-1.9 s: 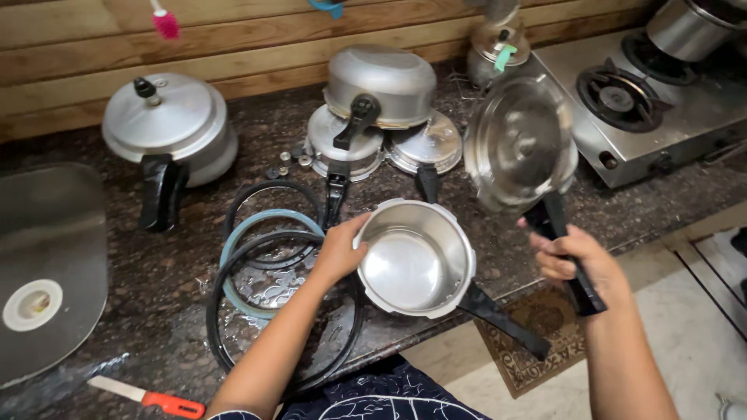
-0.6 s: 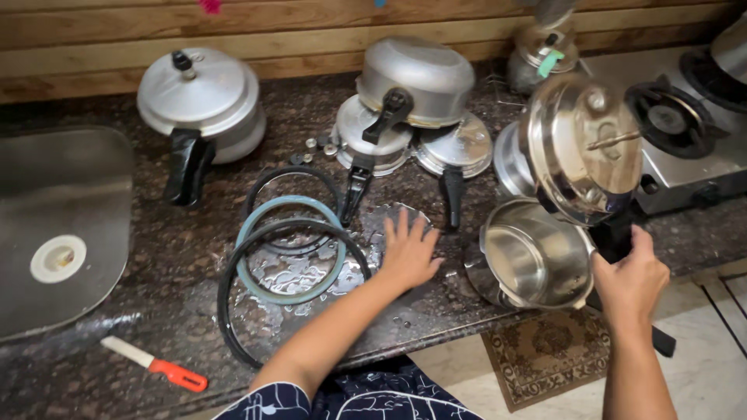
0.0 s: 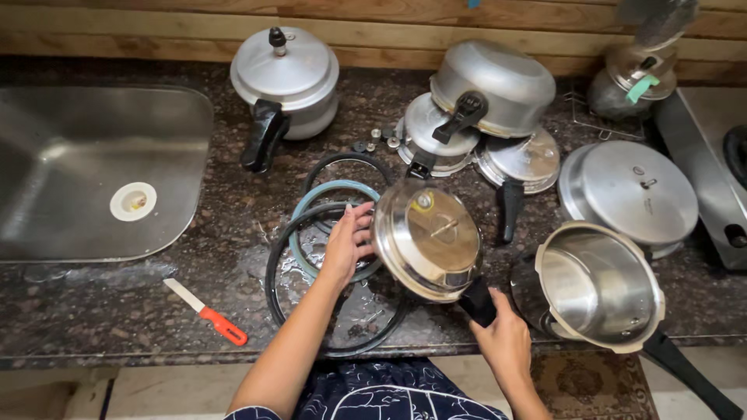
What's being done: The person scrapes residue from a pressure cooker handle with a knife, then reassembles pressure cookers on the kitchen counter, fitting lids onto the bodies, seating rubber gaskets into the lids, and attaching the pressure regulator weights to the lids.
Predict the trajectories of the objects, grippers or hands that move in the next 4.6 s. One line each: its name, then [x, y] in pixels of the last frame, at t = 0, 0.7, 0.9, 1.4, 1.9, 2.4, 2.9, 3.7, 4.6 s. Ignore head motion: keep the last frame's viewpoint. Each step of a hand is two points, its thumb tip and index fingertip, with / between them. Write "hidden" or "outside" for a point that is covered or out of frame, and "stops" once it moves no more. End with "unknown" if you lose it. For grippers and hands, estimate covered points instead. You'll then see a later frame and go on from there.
shiny steel pressure cooker lid with black handle: [428, 240] [410, 246] [411, 246] [410, 244] [404, 242] stops
small steel pressure regulator weight: [393, 142] [393, 142] [393, 142] [393, 142] [393, 142] [386, 146] [392, 155] [408, 154] [429, 224]
left hand: [353, 213]/[371, 208] [360, 237]/[360, 223] [360, 238]/[359, 224] [360, 240]/[355, 225] [358, 233]/[354, 221] [356, 233]/[355, 219] [357, 234]/[354, 220] [359, 237]/[357, 220] [385, 245]/[362, 205]
right hand: [473, 323]/[492, 289] [448, 306]/[472, 277] [449, 304]/[472, 277] [451, 303]/[468, 274] [406, 181]/[409, 167] [385, 158]/[389, 144] [392, 147]/[393, 146] [394, 160]/[409, 147] [425, 236]/[425, 213]

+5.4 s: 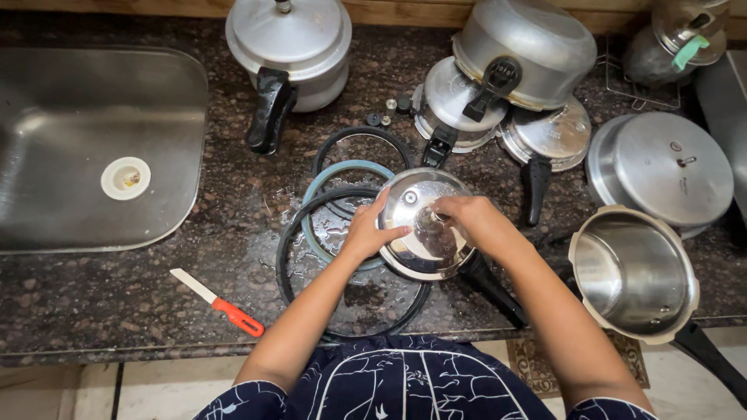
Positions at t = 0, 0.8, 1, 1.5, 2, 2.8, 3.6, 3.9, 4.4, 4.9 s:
right hand: [454, 221]/[434, 206] [449, 224]/[430, 207] [444, 230]/[435, 206] [447, 229]/[431, 206] [444, 236]/[430, 209] [449, 231]/[427, 204] [441, 230]/[433, 203] [443, 229]/[431, 204] [430, 228]/[428, 195] [453, 265]/[483, 236]

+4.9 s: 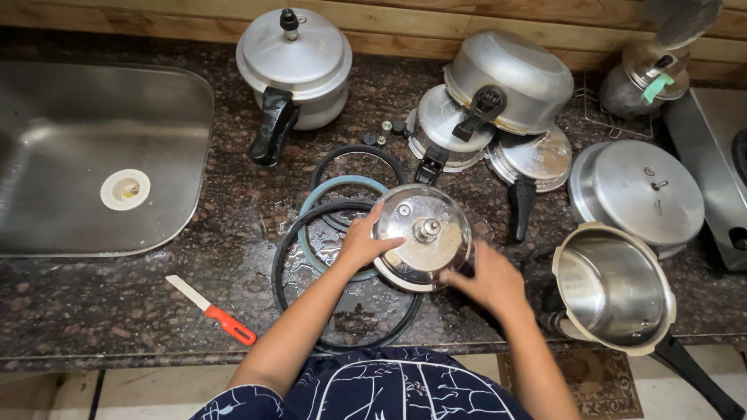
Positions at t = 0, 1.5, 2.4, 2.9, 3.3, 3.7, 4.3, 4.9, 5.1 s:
shiny steel pressure cooker lid with black handle: [421, 238] [453, 196] [308, 245] [320, 243] [340, 240] [369, 223] [391, 234] [395, 244] [397, 242]
light blue rubber gasket: [348, 229] [348, 229] [347, 218] [341, 191] [400, 141] [424, 186] [401, 234] [400, 247] [399, 244]
left hand: [403, 244]/[380, 201] [393, 207]/[397, 169] [257, 277]/[275, 252] [266, 272]/[284, 252] [285, 260]/[305, 239] [298, 225]/[328, 211] [326, 227]/[351, 213] [330, 231]/[351, 217] [335, 231]/[358, 222]
right hand: [445, 274]/[473, 247] [498, 251]/[477, 290] [363, 183]/[369, 170] [370, 161]/[366, 143] [451, 124]/[457, 103] [491, 155]/[496, 130] [453, 203]/[462, 185] [450, 227]/[444, 208] [445, 214]/[442, 199]

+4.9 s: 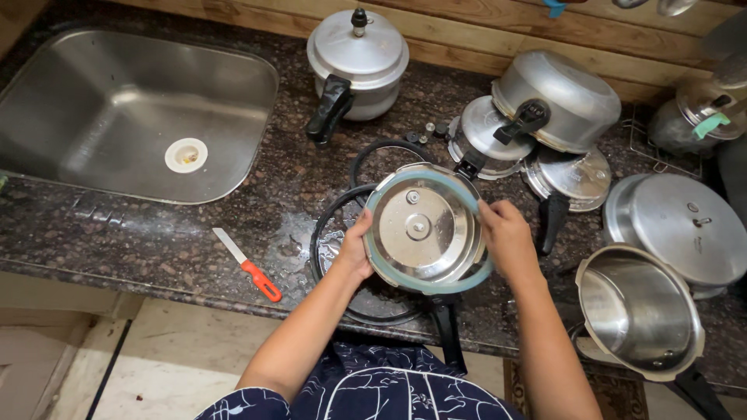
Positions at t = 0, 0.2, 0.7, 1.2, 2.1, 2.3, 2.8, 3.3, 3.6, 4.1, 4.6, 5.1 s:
shiny steel pressure cooker lid with black handle: [425, 229] [426, 228] [424, 229] [418, 222] [415, 205] [419, 202] [437, 260] [433, 254] [429, 258] [428, 258] stops
light blue rubber gasket: [430, 231] [429, 228] [425, 230] [420, 222] [417, 205] [422, 202] [436, 259] [433, 255] stops
left hand: [367, 207]/[387, 201] [371, 209]/[392, 206] [379, 229]/[388, 208] [375, 228]/[385, 202] [371, 224]/[384, 200] [385, 235]/[393, 208] [402, 242]/[412, 208] [404, 228]/[413, 208] [403, 217]/[416, 208] [400, 215]/[414, 207] stops
right hand: [480, 220]/[477, 201] [477, 207]/[477, 192] [470, 216]/[464, 201] [443, 224]/[449, 208] [451, 238]/[456, 217] [460, 220]/[494, 190] [472, 215]/[451, 191] [438, 207]/[434, 193] [444, 218]/[434, 201] [445, 218]/[443, 206] [459, 214]/[462, 205] [461, 223]/[458, 208]

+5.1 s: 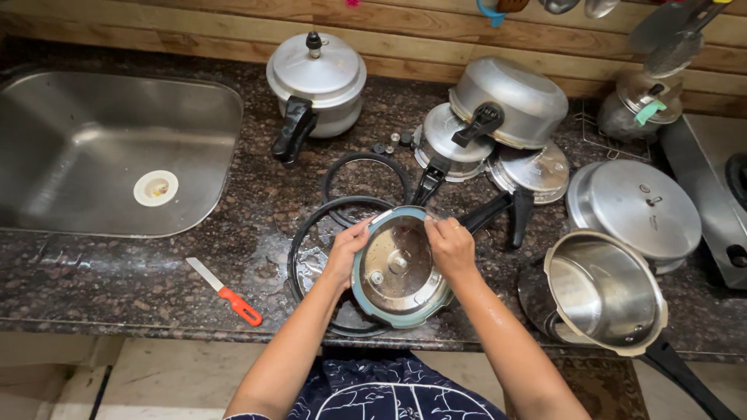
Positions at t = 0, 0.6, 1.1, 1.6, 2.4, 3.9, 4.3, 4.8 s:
shiny steel pressure cooker lid with black handle: [402, 266] [403, 267] [402, 266] [401, 259] [414, 215] [400, 208] [390, 227] [395, 206]
light blue rubber gasket: [402, 266] [403, 267] [402, 266] [401, 259] [414, 222] hidden hidden hidden
small steel pressure regulator weight: hidden hidden hidden hidden hidden [411, 169] [397, 202] [410, 209]
left hand: [368, 229]/[381, 219] [364, 231]/[375, 220] [364, 229]/[376, 219] [363, 223]/[375, 210] [403, 212]/[422, 184] [337, 167]/[353, 143] [336, 192]/[351, 165] [346, 174]/[355, 133]
right hand: [433, 233]/[428, 218] [445, 231]/[448, 225] [443, 238]/[447, 231] [462, 240]/[465, 204] [489, 244]/[501, 222] [507, 205]/[500, 200] [476, 246]/[477, 221] [480, 244]/[485, 219]

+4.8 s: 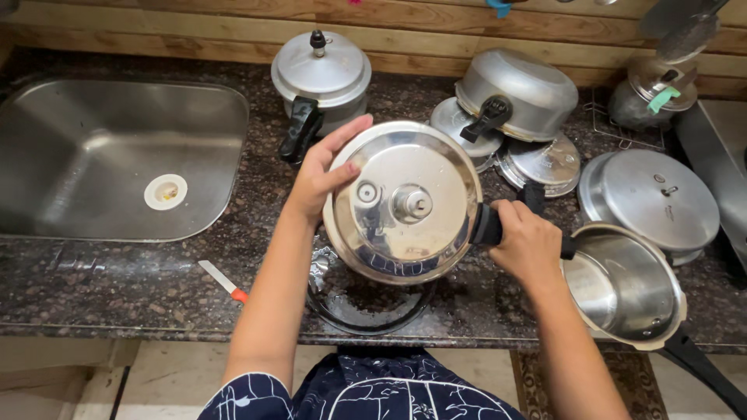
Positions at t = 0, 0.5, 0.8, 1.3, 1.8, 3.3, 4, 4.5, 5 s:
shiny steel pressure cooker lid with black handle: [403, 203] [393, 234] [401, 218] [504, 209] [653, 219] [532, 194] [495, 206] stops
steel pressure cooker body with black handle: [621, 286] [621, 286] [621, 286] [621, 286] [632, 296] [488, 233] [496, 260] stops
small steel pressure regulator weight: [418, 205] [412, 219] [428, 200] [562, 190] [738, 202] [562, 168] [504, 185] stops
left hand: [352, 173]/[360, 130] [357, 174]/[364, 164] [339, 179]/[354, 171] [505, 285]/[506, 265] [568, 290]/[545, 253] [437, 216]/[435, 186] [428, 185]/[438, 193] [434, 193]/[439, 194] [433, 192]/[435, 193]
right hand: [489, 238]/[494, 213] [458, 269]/[462, 251] [453, 270]/[464, 255] [527, 290]/[546, 275] [687, 314]/[709, 301] [603, 260]/[613, 230] [572, 242]/[572, 222] stops

